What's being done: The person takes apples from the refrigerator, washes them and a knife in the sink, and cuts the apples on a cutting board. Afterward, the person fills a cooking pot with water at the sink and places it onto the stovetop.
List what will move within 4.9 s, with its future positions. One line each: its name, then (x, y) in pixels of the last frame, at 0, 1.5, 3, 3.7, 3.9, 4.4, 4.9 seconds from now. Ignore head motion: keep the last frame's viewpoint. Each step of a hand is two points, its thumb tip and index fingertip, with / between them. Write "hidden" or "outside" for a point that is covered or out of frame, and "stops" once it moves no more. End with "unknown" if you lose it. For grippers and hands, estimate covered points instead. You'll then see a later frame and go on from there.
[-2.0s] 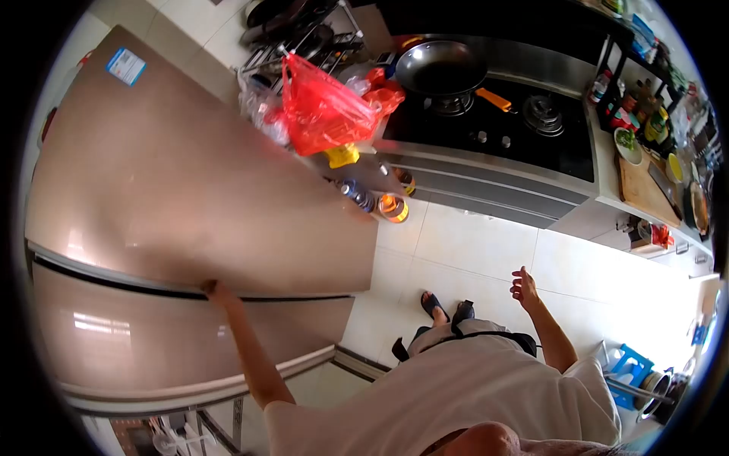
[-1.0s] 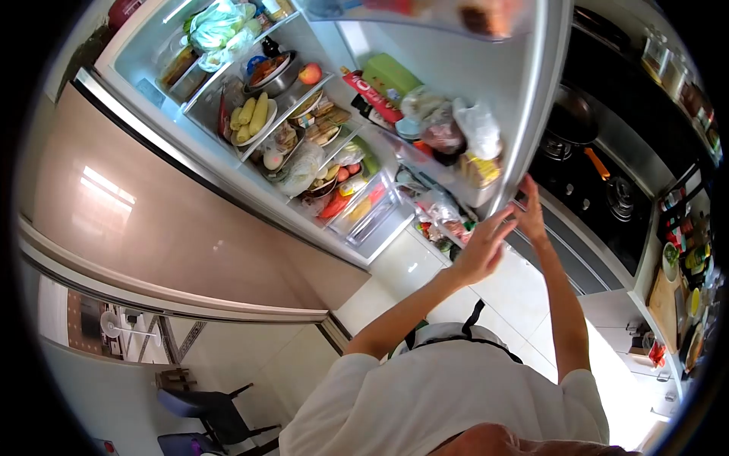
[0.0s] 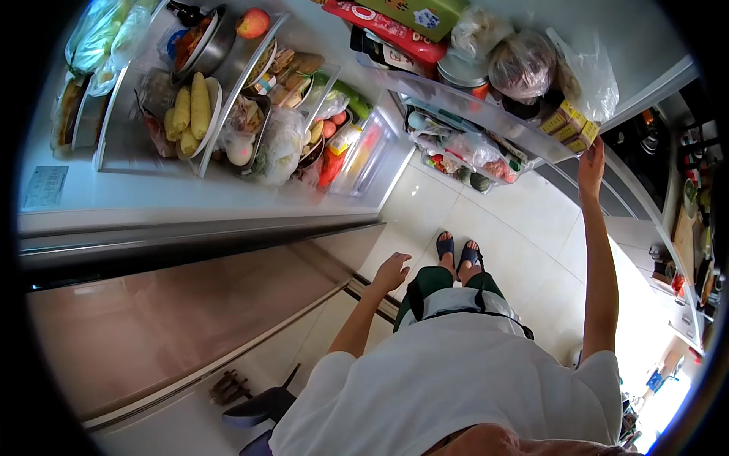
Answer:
refrigerator door: (513, 80) (412, 29) stops
red-yellow apple with a blemish: (253, 23) (253, 23) (253, 23) (259, 43) (325, 107) (378, 183) (381, 218)
left hand: (408, 268)/(409, 258) (327, 107)/(325, 98) (376, 227)/(383, 219) (374, 192)/(376, 183) (354, 168)/(366, 164) (362, 189)/(375, 176) (365, 221)/(382, 215)
right hand: (583, 144)/(591, 131) (430, 274)/(428, 272) (371, 175)/(374, 164) (251, 63)/(267, 30) (318, 127)/(328, 89) (381, 180)/(378, 158) (343, 128)/(336, 126)

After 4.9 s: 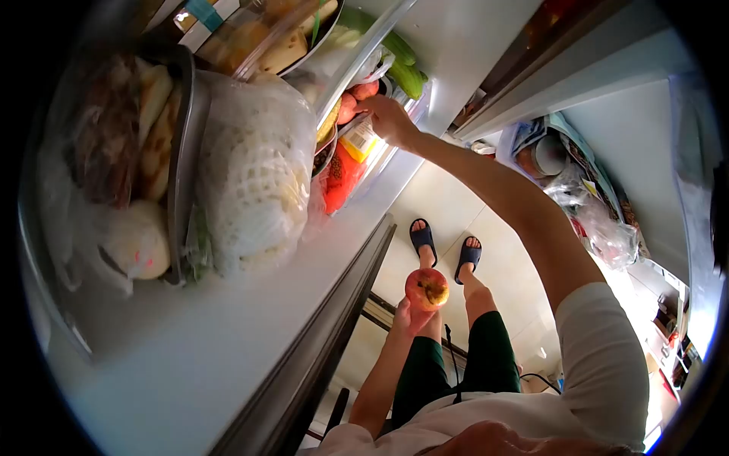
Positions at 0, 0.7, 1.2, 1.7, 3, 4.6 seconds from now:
red-yellow apple with a blemish: (426, 288) (431, 283) (441, 277) (407, 267) (417, 289) (381, 243)
orange-pink apple: hidden (344, 106) (344, 106) (344, 106) (340, 108) (393, 278)
metal bowl with corn: (325, 131) (325, 131) (325, 131) (319, 134) (283, 128) hidden
left hand: (404, 299)/(423, 276) (411, 294)/(430, 270) (419, 288)/(440, 263) (384, 281)/(407, 248) (394, 299)/(418, 270) (361, 255)/(395, 235)
right hand: (369, 115)/(355, 108) (346, 67)/(333, 61) (335, 117)/(333, 90) (330, 142)/(326, 131) (332, 123)/(336, 107) (338, 80)/(322, 51)

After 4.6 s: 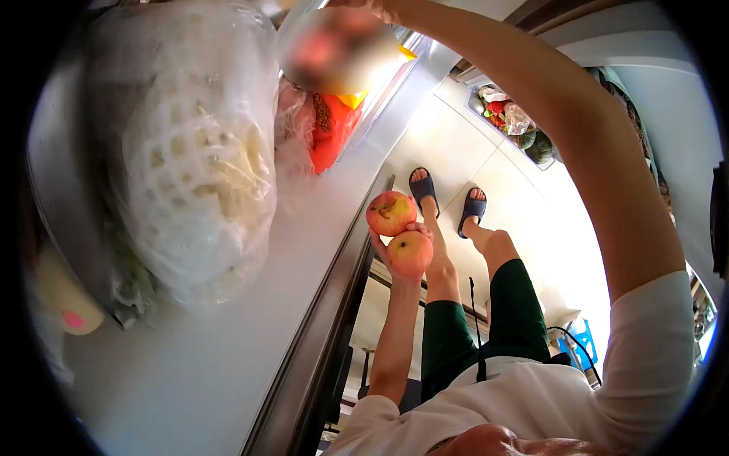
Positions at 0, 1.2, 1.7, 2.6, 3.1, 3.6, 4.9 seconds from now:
red-yellow apple with a blemish: (391, 213) hidden (464, 289) stops
orange-pink apple: (409, 253) (374, 199) (417, 256) (421, 267) (424, 274) (426, 279) (430, 286)
pink-red apple: hidden (346, 130) (505, 187) (419, 227) (421, 235) (424, 242) (428, 247)
rectangular metal tray: (335, 53) (335, 53) (335, 53) (335, 53) (335, 53) (335, 53) (333, 71)
white plastic bag: outside outside outside outside (366, 3) hidden (357, 29)
left hand: (369, 230)/(406, 201) (341, 189)/(359, 160) (391, 235)/(411, 213) (395, 230)/(426, 210) (398, 239)/(429, 220) (401, 245)/(432, 225) (403, 250)/(434, 229)
right hand: (321, 14)/outside (362, 129)/(348, 123) (515, 186)/(502, 185) (343, 38)/(348, 3) (353, 32)/(364, 11) outside (377, 37)/(373, 37)

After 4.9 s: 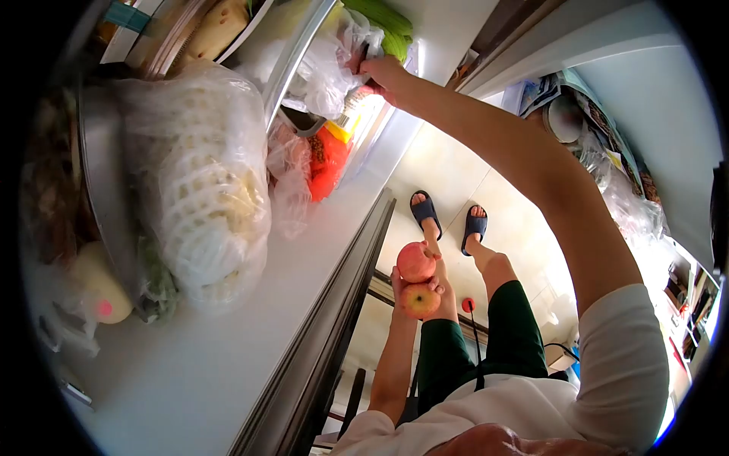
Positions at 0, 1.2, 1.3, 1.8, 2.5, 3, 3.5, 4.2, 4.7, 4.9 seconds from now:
orange-pink apple: (419, 300) (405, 261) (402, 258) (396, 256) (393, 254) (391, 255) (418, 293) (493, 440) (557, 426) (578, 420)
pink-red apple: (416, 262) (383, 228) (380, 224) (374, 223) (374, 222) (371, 224) (398, 259) (484, 424) (564, 412) (587, 406)
rectangular metal tray: (319, 103) (353, 140) (353, 135) (356, 136) (356, 128) (369, 132) (376, 154) (566, 327) (671, 313) (696, 296)
white plastic bag: (336, 63) (401, 169) (401, 169) (401, 169) (374, 144) (389, 135) (405, 141) (570, 280) (660, 292) (687, 279)
napa cabbage: (285, 46) (285, 46) (285, 46) (339, 105) (283, 41) stops
left hand: (391, 265)/(423, 245) (357, 244)/(386, 205) (357, 242)/(386, 202) (353, 240)/(385, 204) (351, 237)/(390, 200) (351, 240)/(383, 202) (374, 273)/(409, 238) (465, 439)/(492, 410) (552, 420)/(578, 399) (578, 414)/(599, 393)
right hand: (356, 68)/(353, 68) (447, 140)/(446, 129) (442, 126)/(448, 108) (352, 127)/(348, 76) (375, 160)/(349, 95) (422, 132)/(420, 98) (442, 154)/(435, 144) (599, 312)/(588, 300) (664, 321)/(661, 317) (687, 303)/(685, 298)

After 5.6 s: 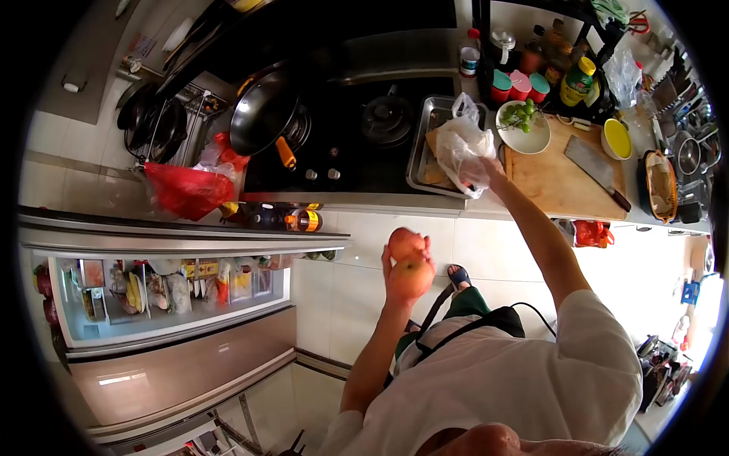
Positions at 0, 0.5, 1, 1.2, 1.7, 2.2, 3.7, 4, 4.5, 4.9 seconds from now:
orange-pink apple: (411, 276) (468, 221) (437, 231) (435, 233) (451, 240) (455, 248) (451, 262) (453, 260) (462, 264) (470, 257)
pink-red apple: (406, 245) (463, 197) (429, 207) (427, 210) (446, 215) (456, 223) (455, 234) (455, 234) (460, 238) (467, 230)
dark red apple: hidden (464, 171) (464, 171) (461, 173) (474, 167) (468, 162) (533, 136) stops
white plastic bag: (464, 148) (497, 130) (447, 108) (457, 107) stops
left hand: (384, 247)/(418, 237) (447, 194)/(466, 190) (414, 206)/(432, 200) (411, 209)/(430, 202) (430, 213)/(451, 211) (439, 221)/(459, 220) (440, 231)/(459, 231) (438, 238)/(459, 239) (445, 233)/(467, 234) (454, 226)/(472, 226)
right hand: (479, 159)/(475, 160) (524, 140)/(523, 124) (459, 133)/(453, 103) (462, 175)/(465, 152) (487, 158)/(472, 159) (473, 164)/(477, 143) (532, 144)/(541, 126) (502, 154)/(503, 151) (489, 164)/(489, 161) (492, 155)/(490, 153)

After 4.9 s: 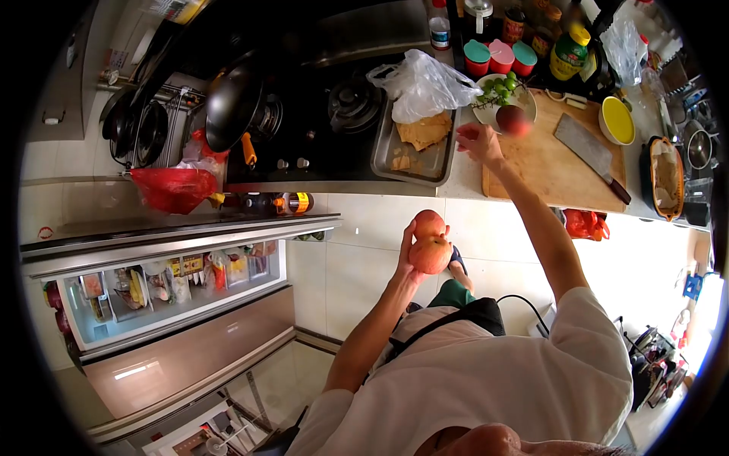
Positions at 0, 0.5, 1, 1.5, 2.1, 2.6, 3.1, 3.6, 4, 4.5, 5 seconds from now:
refrigerator door: (188, 239) (188, 239) (188, 239) (188, 239) (188, 239) (188, 239) (188, 239) (188, 239) (188, 239) (188, 239) (181, 253)
red-yellow apple with a blemish: hidden hidden hidden hidden (371, 339) (371, 339) (371, 339) (372, 333) (349, 320) (287, 328) (219, 259)
orange-pink apple: (431, 254) (433, 250) (435, 250) (426, 261) (360, 344) (355, 400) (378, 378) (368, 380) (376, 372) (328, 390) (299, 404)
pink-red apple: (428, 225) (431, 221) (433, 222) (422, 233) (347, 328) (346, 393) (374, 370) (369, 373) (372, 366) (318, 382) (288, 400)
left hand: (412, 221)/(436, 220) (415, 218)/(437, 216) (416, 220)/(440, 217) (405, 231)/(429, 226) (339, 335)/(349, 323) (343, 398)/(346, 386) (375, 379)/(373, 363) (372, 381)/(367, 365) (372, 374)/(371, 360) (316, 388)/(318, 376) (286, 408)/(287, 393)
right hand: (461, 139)/(460, 137) (467, 149)/(470, 149) (476, 156)/(476, 155) (450, 146)/(449, 137) (389, 277)/(376, 270) (353, 354)/(351, 352) (367, 343)/(365, 343) (376, 334)/(368, 335) (341, 320)/(349, 317) (271, 324)/(278, 319) (206, 267)/(205, 241)

